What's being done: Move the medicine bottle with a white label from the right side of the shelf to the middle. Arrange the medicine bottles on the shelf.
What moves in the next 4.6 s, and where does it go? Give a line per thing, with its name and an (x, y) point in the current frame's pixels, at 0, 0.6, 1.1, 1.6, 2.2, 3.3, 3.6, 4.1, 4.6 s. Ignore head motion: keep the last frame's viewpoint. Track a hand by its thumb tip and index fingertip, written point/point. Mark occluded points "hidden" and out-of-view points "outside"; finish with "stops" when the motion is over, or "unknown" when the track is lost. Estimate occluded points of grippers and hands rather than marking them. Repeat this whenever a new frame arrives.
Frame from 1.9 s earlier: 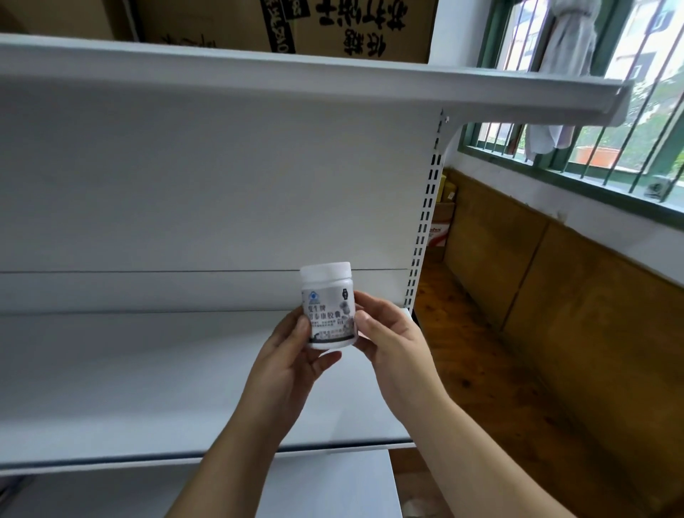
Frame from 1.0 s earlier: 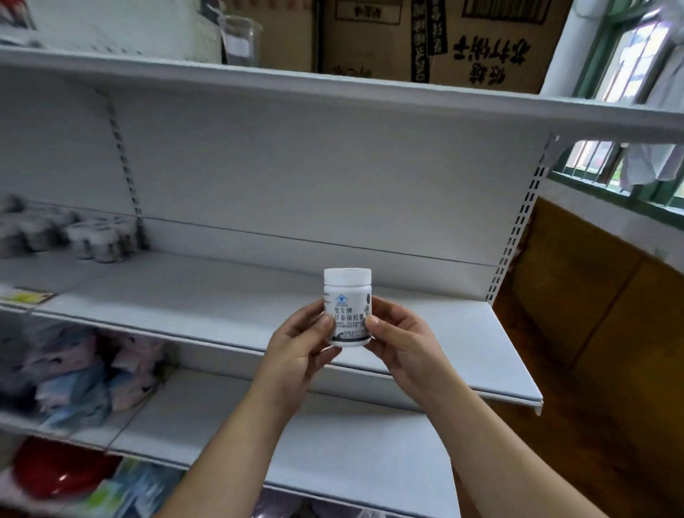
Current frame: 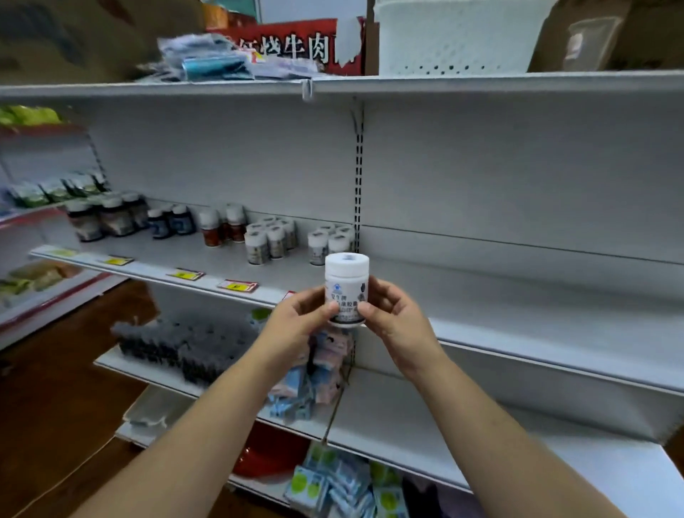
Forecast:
white medicine bottle with white label: (346, 289) (301, 256) (314, 255) (322, 257) stops
left hand: (336, 307)/(345, 289) (299, 265)/(300, 255) (312, 261)/(310, 257) (316, 266)/(316, 258) (324, 227)/(321, 222) (283, 199)/(282, 192) (255, 211)/(258, 207) (265, 225)/(267, 218) (267, 227)/(270, 218)
right hand: (355, 308)/(359, 282) (300, 266)/(306, 249) (311, 265)/(320, 255) (319, 266)/(329, 260) (335, 231)/(358, 226) (298, 199)/(308, 188) (275, 216)/(287, 211) (276, 223)/(292, 218) (278, 225)/(293, 219)

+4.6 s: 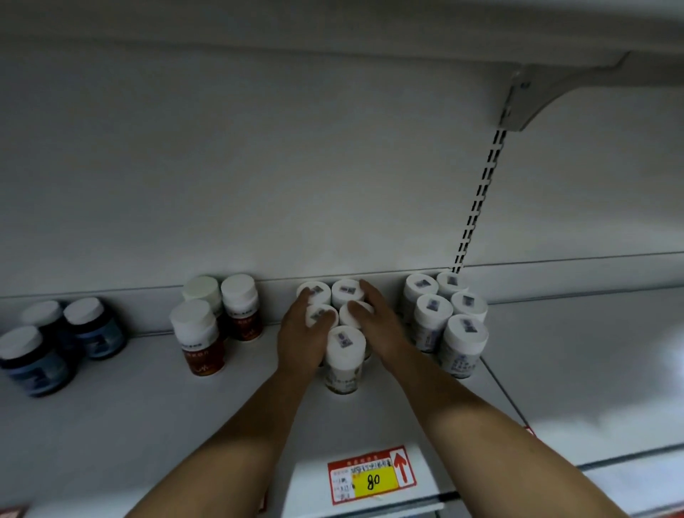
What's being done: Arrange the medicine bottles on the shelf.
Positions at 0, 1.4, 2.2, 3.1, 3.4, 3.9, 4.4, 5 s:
left hand: (329, 310)/(315, 288) (179, 300)/(208, 300) (188, 291)/(214, 290) (119, 281)/(130, 271) outside/(12, 260) outside/(35, 318) (33, 316)/(66, 317) (6, 299)/(34, 310)
right hand: (349, 303)/(358, 281) (220, 296)/(245, 276) (233, 298)/(250, 281) (210, 262)/(247, 236) (87, 288)/(147, 260) (72, 313)/(124, 301) (76, 317)/(84, 303) (94, 298)/(130, 285)

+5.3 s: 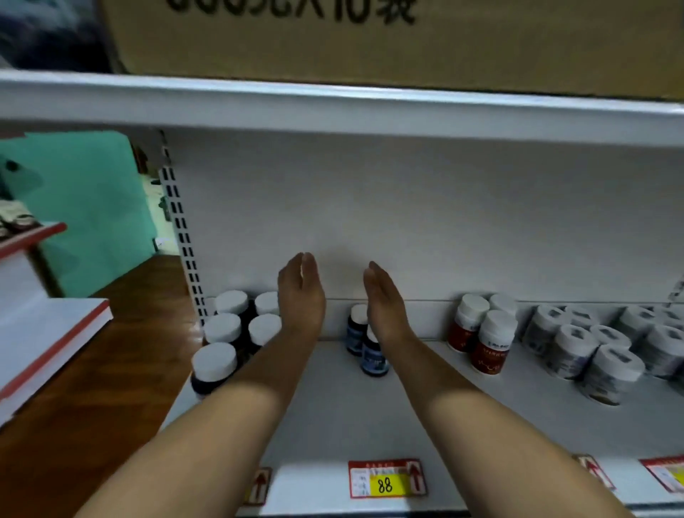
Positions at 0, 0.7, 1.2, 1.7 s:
left hand: (304, 256)/(297, 250) (187, 330)/(200, 321) (216, 326)/(227, 310) (228, 326)/(235, 310)
right hand: (366, 271)/(369, 261) (284, 320)/(303, 314) (265, 308)/(282, 306) (271, 312)/(274, 304)

